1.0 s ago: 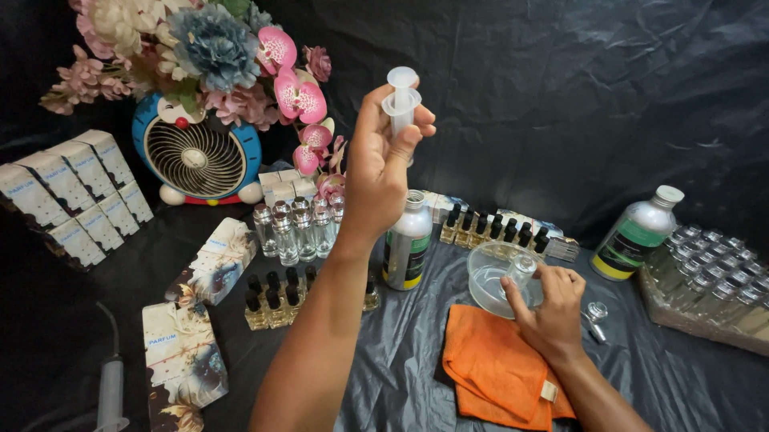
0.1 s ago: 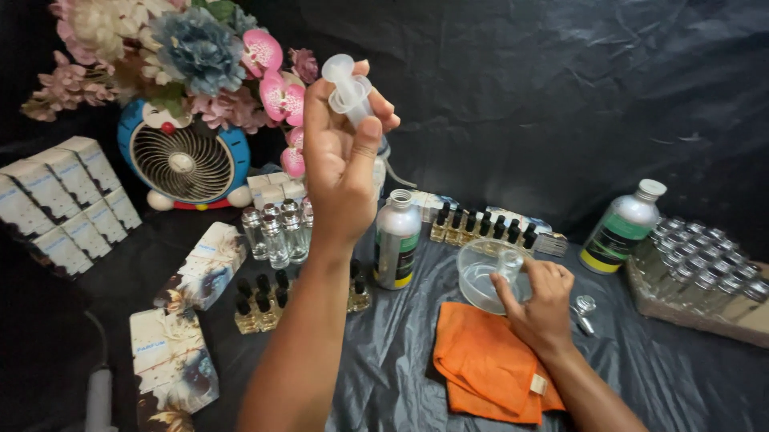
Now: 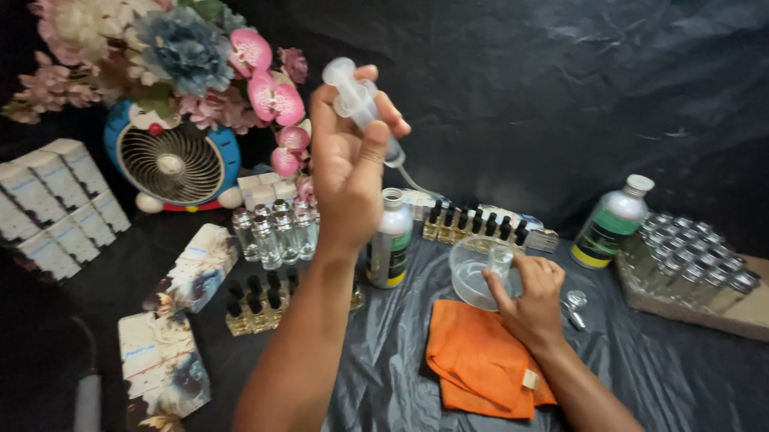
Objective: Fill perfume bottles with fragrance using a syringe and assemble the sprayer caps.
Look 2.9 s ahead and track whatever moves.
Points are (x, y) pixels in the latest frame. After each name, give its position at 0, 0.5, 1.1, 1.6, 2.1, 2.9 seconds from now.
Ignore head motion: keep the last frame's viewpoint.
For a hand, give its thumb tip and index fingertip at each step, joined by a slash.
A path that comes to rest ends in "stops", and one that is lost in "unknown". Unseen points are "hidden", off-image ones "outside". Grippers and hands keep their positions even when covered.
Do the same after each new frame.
clear plastic syringe with tube: (364, 112) (482, 149) (486, 160) (479, 189) (483, 196) (487, 198)
small clear glass perfume bottle: (500, 264) (503, 261) (505, 260) (513, 261) (516, 257) (516, 256)
left hand: (379, 119)/(363, 81) (494, 159)/(494, 121) (495, 160)/(490, 126) (448, 145)/(482, 163) (457, 150)/(486, 159) (464, 150)/(486, 162)
right hand: (486, 275)/(503, 263) (490, 273)/(507, 257) (490, 268)/(511, 252) (496, 267)/(519, 248) (511, 265)/(520, 242) (502, 261)/(515, 240)

